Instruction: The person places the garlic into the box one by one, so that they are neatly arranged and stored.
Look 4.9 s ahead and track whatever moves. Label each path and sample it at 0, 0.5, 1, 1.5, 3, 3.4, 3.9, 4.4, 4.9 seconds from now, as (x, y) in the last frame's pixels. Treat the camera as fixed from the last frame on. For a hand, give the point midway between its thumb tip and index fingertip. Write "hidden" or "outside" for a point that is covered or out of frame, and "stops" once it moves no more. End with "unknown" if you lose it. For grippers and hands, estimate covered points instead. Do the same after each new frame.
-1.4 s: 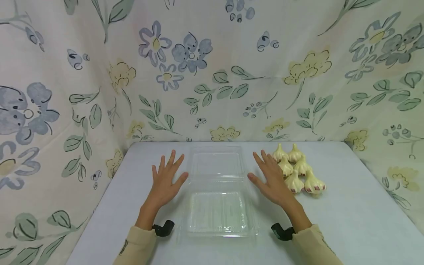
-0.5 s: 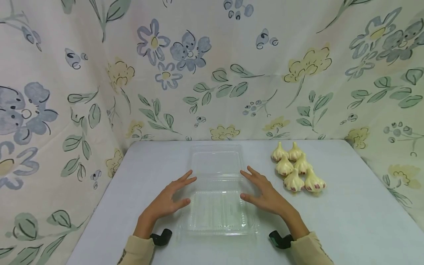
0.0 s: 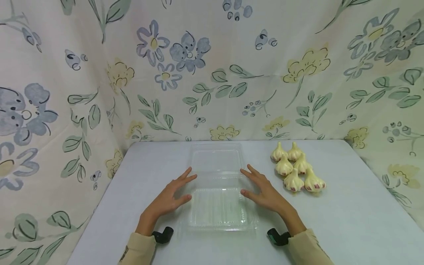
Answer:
right hand: (241, 182) (242, 175) (242, 174) (243, 173) (275, 163) (296, 162) (312, 168) (314, 177) (315, 180)

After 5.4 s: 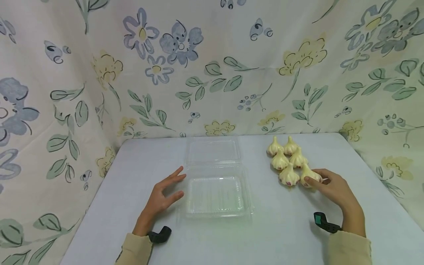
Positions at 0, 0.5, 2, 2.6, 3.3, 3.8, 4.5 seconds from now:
garlic bulb: (309, 177) (314, 172) (277, 163) (257, 169) (234, 176) (225, 176) (214, 182)
right hand: (310, 176) (314, 170) (279, 166) (257, 173) (235, 178) (225, 180) (213, 185)

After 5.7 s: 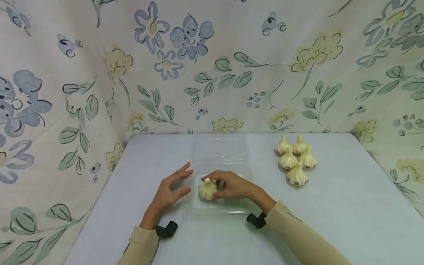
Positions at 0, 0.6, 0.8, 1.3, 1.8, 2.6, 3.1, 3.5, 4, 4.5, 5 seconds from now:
garlic bulb: (208, 189) (209, 190) (210, 190) (208, 193) (208, 194) (204, 198) (205, 198) (204, 198) (204, 199) (207, 187) (206, 178)
right hand: (205, 191) (209, 188) (212, 186) (211, 192) (207, 191) (207, 195) (208, 195) (206, 194) (202, 198) (205, 188) (204, 179)

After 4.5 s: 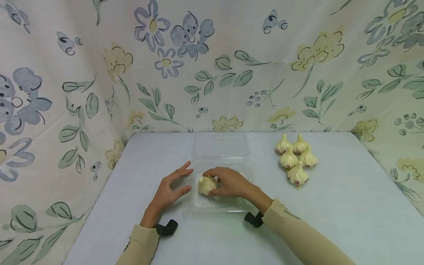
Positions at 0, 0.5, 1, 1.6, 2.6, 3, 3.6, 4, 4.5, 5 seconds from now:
garlic bulb: (207, 185) (206, 177) (204, 181) (201, 183) (203, 179) (203, 176) stops
right hand: (205, 187) (204, 178) (204, 178) (204, 181) (205, 180) (205, 178) (208, 175) (222, 174) (236, 176) (246, 174)

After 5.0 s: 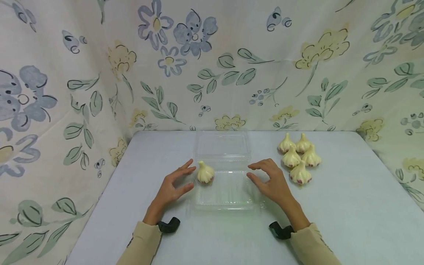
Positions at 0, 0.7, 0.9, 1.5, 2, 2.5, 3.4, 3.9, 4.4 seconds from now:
right hand: (248, 173) (267, 163) (274, 161) (293, 156) (307, 161) (305, 171) (300, 176) stops

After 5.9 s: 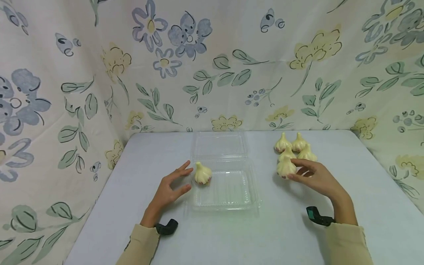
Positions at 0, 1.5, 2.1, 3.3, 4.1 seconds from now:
garlic bulb: (286, 168) (262, 168) (254, 169) (238, 176) (228, 183)
right hand: (290, 170) (265, 169) (257, 171) (240, 178) (230, 184)

